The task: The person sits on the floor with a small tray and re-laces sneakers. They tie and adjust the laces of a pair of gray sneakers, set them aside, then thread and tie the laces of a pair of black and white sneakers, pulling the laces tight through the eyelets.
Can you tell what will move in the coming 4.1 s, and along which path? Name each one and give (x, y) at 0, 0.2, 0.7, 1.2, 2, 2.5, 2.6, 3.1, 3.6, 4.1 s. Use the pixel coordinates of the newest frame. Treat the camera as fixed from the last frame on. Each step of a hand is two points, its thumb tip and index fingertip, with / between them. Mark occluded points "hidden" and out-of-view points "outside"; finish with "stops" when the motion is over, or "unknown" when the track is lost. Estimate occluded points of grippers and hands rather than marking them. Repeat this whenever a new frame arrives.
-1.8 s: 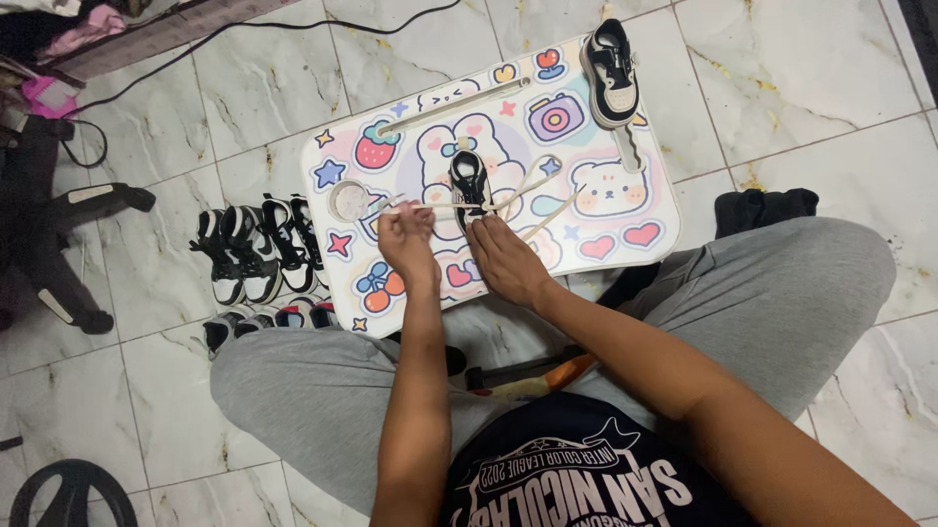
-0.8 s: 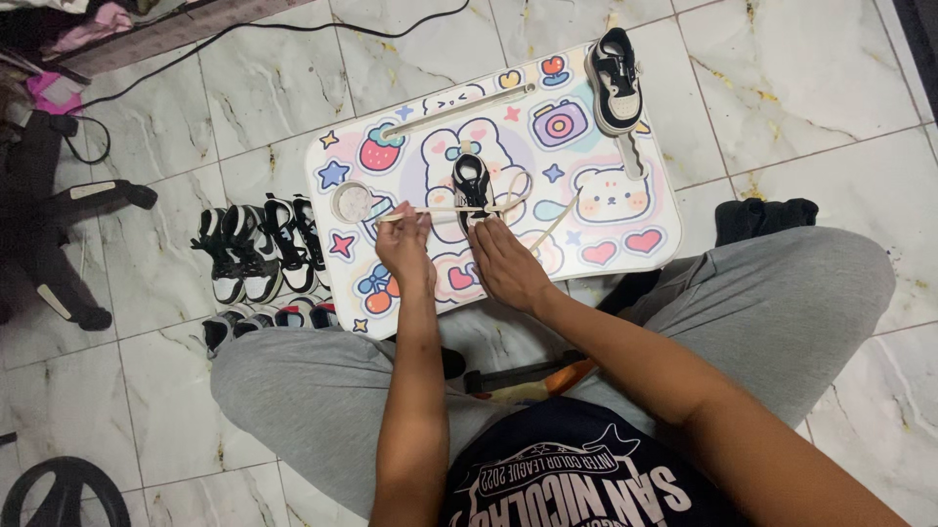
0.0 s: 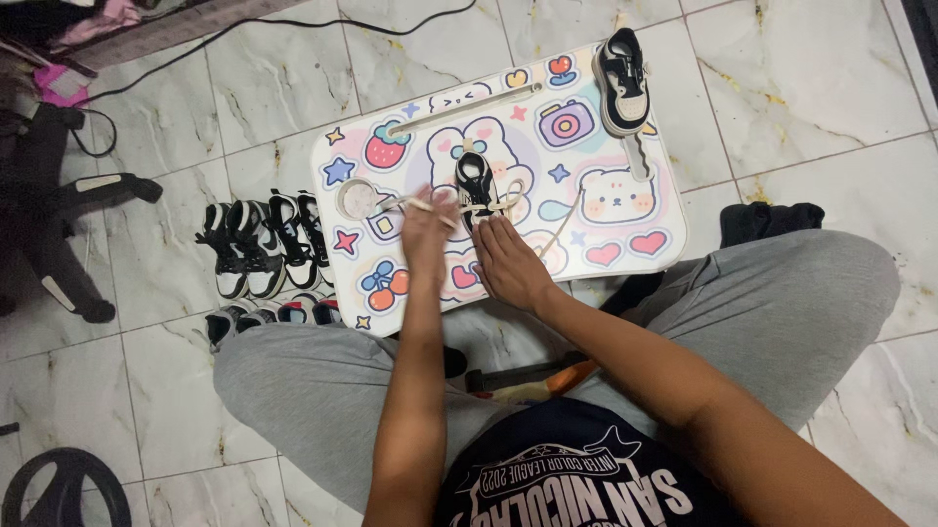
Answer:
cream shoelace: (469, 208) (468, 207) (458, 205) (454, 208) (439, 212) (428, 215) (446, 227) (450, 236) (456, 221) (501, 203)
left hand: (434, 197)/(427, 184) (476, 212)/(454, 199) (442, 206)/(440, 210) (469, 207)/(465, 207) (464, 209)/(453, 198) (394, 214)/(400, 208) (425, 221)/(429, 208) (433, 227)/(453, 205) (421, 215)/(440, 204) (468, 211)/(478, 209)
right hand: (474, 266)/(478, 227) (473, 266)/(477, 228) (473, 265)/(477, 226) (475, 264)/(478, 225) (474, 262)/(477, 225) (473, 257)/(475, 235) (475, 237)/(476, 228) (471, 197)/(458, 221) (487, 220)/(472, 202) (522, 181)/(497, 168)

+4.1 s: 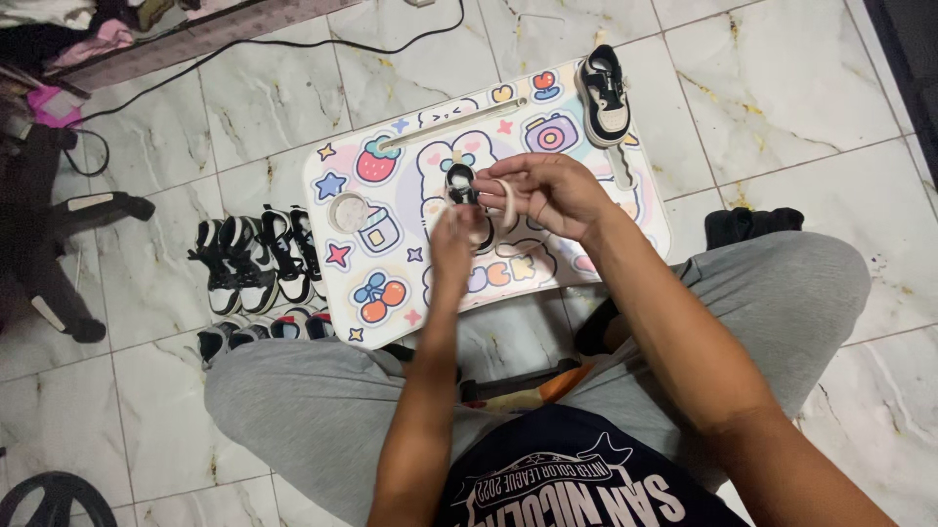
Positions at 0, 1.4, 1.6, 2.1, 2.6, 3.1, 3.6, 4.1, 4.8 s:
black and white sneaker: (467, 202) (484, 217) (486, 231) (490, 236) (497, 231) stops
cream shoelace: (498, 205) (484, 227) (475, 236) (485, 245) (483, 218) (484, 212) (485, 211) (487, 217) (486, 219)
left hand: (466, 214)/(475, 211) (455, 230)/(470, 199) (447, 227)/(469, 208) (480, 227)/(461, 210) (477, 211)/(470, 206) stops
right hand: (519, 182)/(495, 170) (498, 194)/(496, 183) (504, 215)/(486, 208) (483, 205)/(496, 208) (490, 199)/(497, 202) (492, 198)/(494, 199) (491, 201)/(497, 202) (488, 186)/(491, 181) (495, 197)/(498, 192)

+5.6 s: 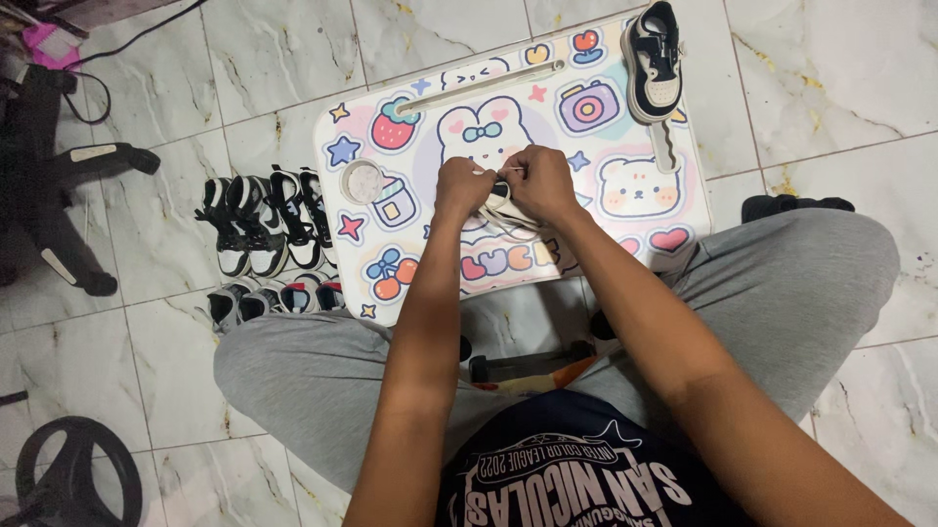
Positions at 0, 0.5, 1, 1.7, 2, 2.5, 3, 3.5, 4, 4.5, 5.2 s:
black and white sneaker: (506, 205) (503, 206) (506, 208) (500, 187) (501, 187) (499, 191) (461, 187) (483, 184) (481, 181) (479, 179) (476, 172)
cream shoelace: (497, 202) (494, 200) (493, 196) (482, 203) (498, 196) (511, 196) (494, 181) (501, 186) (521, 184) (513, 188) (506, 184)
left hand: (493, 173)/(481, 176) (495, 174)/(483, 177) (483, 173)/(477, 175) (484, 202)/(476, 194) (481, 199)/(476, 193) (471, 205)/(469, 203) (435, 203)/(435, 203) (462, 202)/(459, 200) (454, 201)/(455, 201) (445, 198)/(445, 201) (458, 197)/(460, 196)
right hand: (505, 171)/(509, 173) (502, 175)/(507, 173) (501, 182)/(503, 178) (503, 208)/(496, 196) (508, 204)/(500, 185) (551, 158)/(540, 150) (538, 155)/(535, 156) (535, 170)/(537, 137) (485, 259)/(478, 227) stops

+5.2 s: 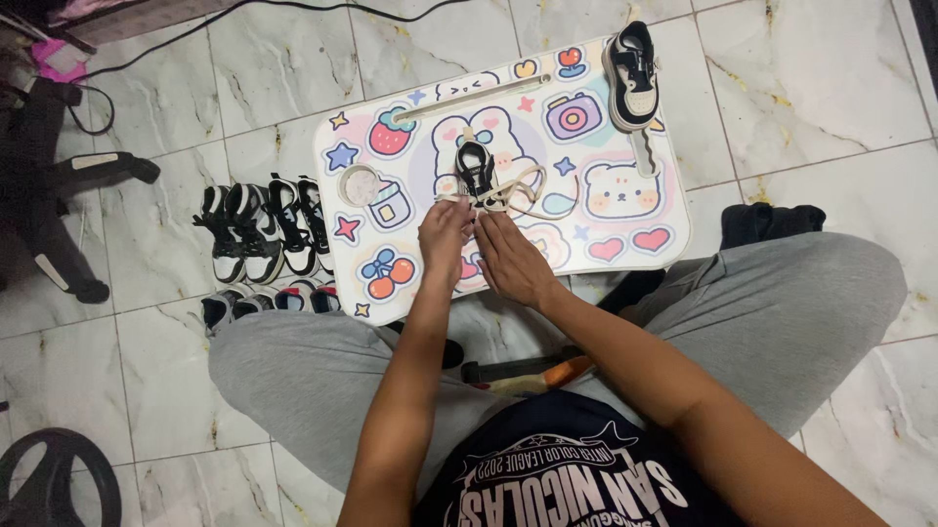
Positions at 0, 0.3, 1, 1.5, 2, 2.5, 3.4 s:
cream shoelace: (506, 192) (501, 192) (486, 196) (479, 197) (462, 200) (449, 196) (442, 197)
left hand: (460, 203)/(462, 202) (461, 196)/(461, 206) (466, 199)/(465, 202) (466, 202)/(463, 206) (448, 202)/(445, 198) (429, 192)/(434, 196) (467, 201)/(462, 204)

